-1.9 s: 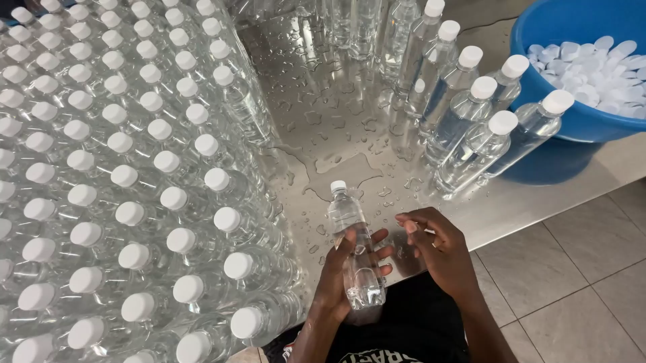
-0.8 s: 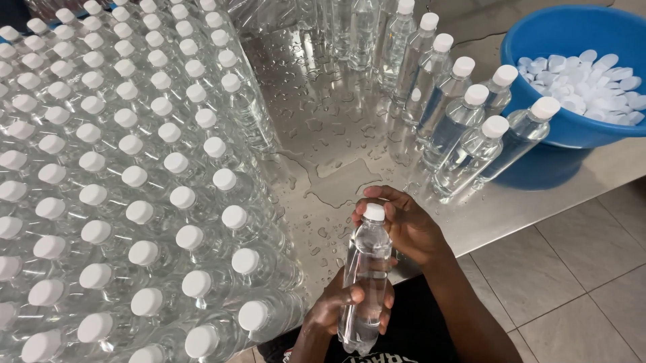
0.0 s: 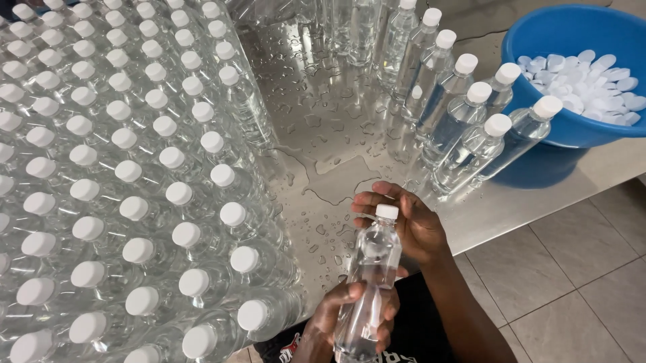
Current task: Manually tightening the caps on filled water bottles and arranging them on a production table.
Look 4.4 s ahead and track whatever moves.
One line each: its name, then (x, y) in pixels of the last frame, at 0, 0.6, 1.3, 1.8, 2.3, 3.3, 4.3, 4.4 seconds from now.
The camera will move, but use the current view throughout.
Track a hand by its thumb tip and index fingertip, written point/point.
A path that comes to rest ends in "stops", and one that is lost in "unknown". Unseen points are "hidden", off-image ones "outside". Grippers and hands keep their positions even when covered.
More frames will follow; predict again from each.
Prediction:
clear water bottle with white cap: (369, 283) (375, 271) (367, 280) (374, 269) (376, 284) (380, 269) (366, 292) (363, 290)
left hand: (358, 289)/(406, 275) (397, 279)/(386, 255) (352, 282)/(402, 278) (397, 279)/(377, 258) (386, 292)/(399, 280) (403, 278)/(387, 253) (357, 312)/(392, 297) (357, 307)/(394, 286)
right hand: (404, 199)/(376, 188) (389, 206)/(375, 199) (400, 205)/(376, 192) (390, 210)/(373, 201) (410, 200)/(379, 189) (400, 206)/(382, 199) (387, 228)/(373, 218) (386, 220)/(371, 217)

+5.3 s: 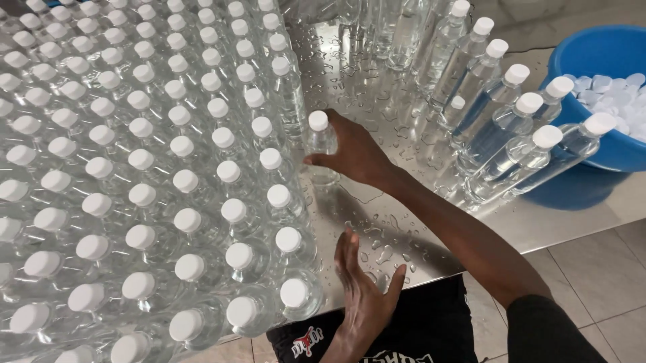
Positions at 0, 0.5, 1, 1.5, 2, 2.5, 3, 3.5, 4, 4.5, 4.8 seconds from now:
clear water bottle with white cap: (322, 151) (299, 123) stops
clear water bottle with white cap: (509, 169) (509, 169) (509, 169) (511, 164) (399, 243) (383, 235) (394, 246) (401, 265) (407, 268) (405, 270) (403, 262)
left hand: (404, 266)/(354, 237) (401, 274)/(362, 238) (399, 277)/(362, 241) (427, 280)/(398, 238) (423, 258)/(407, 227) (399, 224)/(396, 215) (412, 259)/(400, 221) (429, 278)/(418, 248) (437, 279)/(426, 250) (436, 279)/(421, 248) (434, 272)/(396, 230)
right hand: (303, 161)/(315, 123) (294, 147)/(310, 102) (385, 146)/(398, 116) (490, 161)/(560, 132) (391, 233)/(408, 161) (420, 211)/(447, 167) (436, 192)/(419, 171) (420, 206)/(410, 188) (442, 202)/(424, 187) (440, 206)/(422, 189) (425, 205)/(423, 185)

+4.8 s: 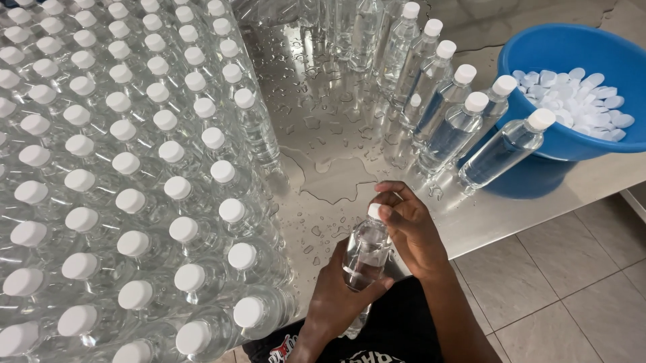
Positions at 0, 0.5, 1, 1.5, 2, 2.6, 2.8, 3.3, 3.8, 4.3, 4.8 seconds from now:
clear water bottle with white cap: (365, 267) (362, 259) (366, 283) (366, 267) (368, 288) (369, 245) (359, 232) (287, 181) (268, 158) stops
clear water bottle with white cap: (449, 136) (449, 136) (449, 136) (449, 136) (449, 136) (449, 136) (449, 136) (449, 136) (449, 136) (449, 136) (430, 156)
left hand: (392, 278)/(358, 235) (386, 267)/(357, 235) (353, 288)/(408, 275) (389, 267)/(379, 250) (353, 292)/(412, 282) (389, 265)/(360, 224) (389, 257)/(345, 208) (367, 256)/(301, 244) (372, 268)/(322, 238) (370, 269)/(327, 237) (375, 268)/(337, 231)
right hand: (381, 211)/(380, 189) (371, 202)/(362, 195) (402, 211)/(372, 192) (385, 202)/(371, 196) (404, 218)/(383, 206) (389, 202)/(378, 192) (377, 230)/(373, 166) (271, 192)/(285, 146) (260, 187)/(270, 132) (396, 129)/(417, 99) (418, 145)/(458, 124)

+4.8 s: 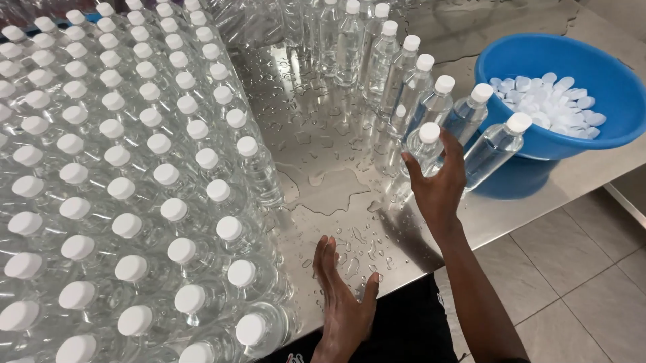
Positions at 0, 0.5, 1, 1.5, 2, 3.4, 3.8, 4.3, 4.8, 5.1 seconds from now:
clear water bottle with white cap: (417, 163) (359, 234) (352, 238) (350, 242) (367, 256) (363, 260) (367, 261) (367, 278) (372, 277) (367, 282)
left hand: (373, 275)/(333, 242) (376, 237)/(361, 212) (360, 230)/(362, 224) (359, 236)/(358, 220) (388, 274)/(377, 241) (387, 269)/(372, 242) (392, 272)/(370, 242) (376, 282)/(393, 260) (381, 286)/(396, 264) (358, 289)/(402, 271)
right hand: (405, 154)/(440, 131) (350, 204)/(347, 177) (381, 184)/(367, 175) (385, 186)/(388, 168) (391, 186)/(360, 175) (397, 195)/(387, 186) (374, 199)/(368, 187) (387, 196)/(363, 188) (398, 194)/(363, 186) (398, 206)/(370, 190)

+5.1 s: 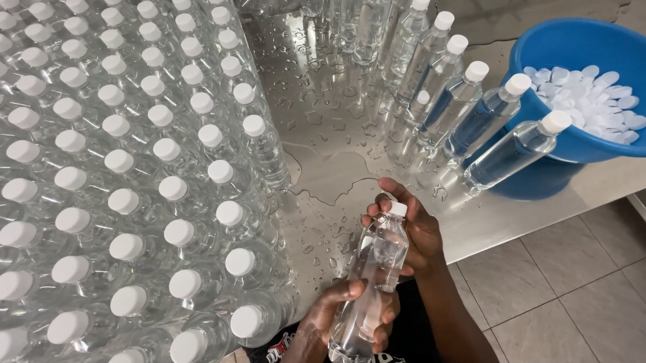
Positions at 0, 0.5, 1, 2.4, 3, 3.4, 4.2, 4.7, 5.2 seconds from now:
clear water bottle with white cap: (370, 281) (373, 256) (364, 200) (280, 191) stops
clear water bottle with white cap: (511, 153) (511, 153) (511, 153) (511, 153) (511, 153) (511, 160) (361, 237) (361, 234) (371, 252)
left hand: (361, 287)/(408, 271) (396, 271)/(380, 239) (355, 228)/(344, 186) (362, 270)/(318, 247) (371, 269)/(335, 241) (384, 268)/(354, 234) (370, 226)/(373, 218) (370, 224)/(373, 212) (379, 263)/(390, 239)
right hand: (412, 204)/(382, 184) (403, 194)/(388, 186) (385, 151)/(382, 144) (275, 212)/(286, 177) (459, 156)/(512, 134) (492, 157)/(604, 136) (400, 186)/(415, 149) (395, 197)/(401, 167) (398, 170)/(366, 158)

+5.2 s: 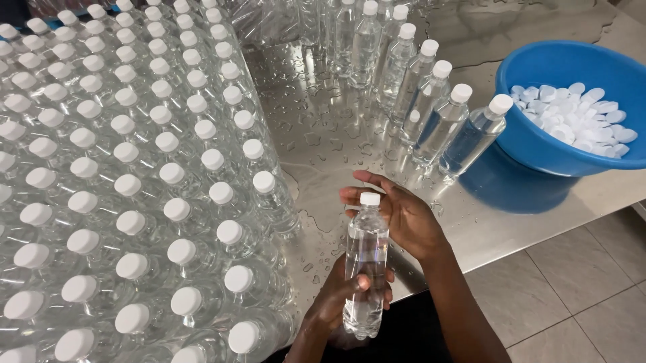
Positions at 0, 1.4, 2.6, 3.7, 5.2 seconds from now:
clear water bottle with white cap: (365, 267) (364, 283) (366, 292) (332, 244) (286, 244)
clear water bottle with white cap: (471, 139) (471, 139) (471, 139) (471, 139) (455, 174)
left hand: (371, 277)/(383, 254) (362, 281)/(398, 261) (360, 290)/(404, 277) (358, 255)/(289, 236) (378, 278)/(355, 240)
right hand: (387, 188)/(358, 177) (395, 199)/(366, 182) (402, 213)/(384, 199) (335, 269)/(342, 213) (441, 180)/(512, 130)

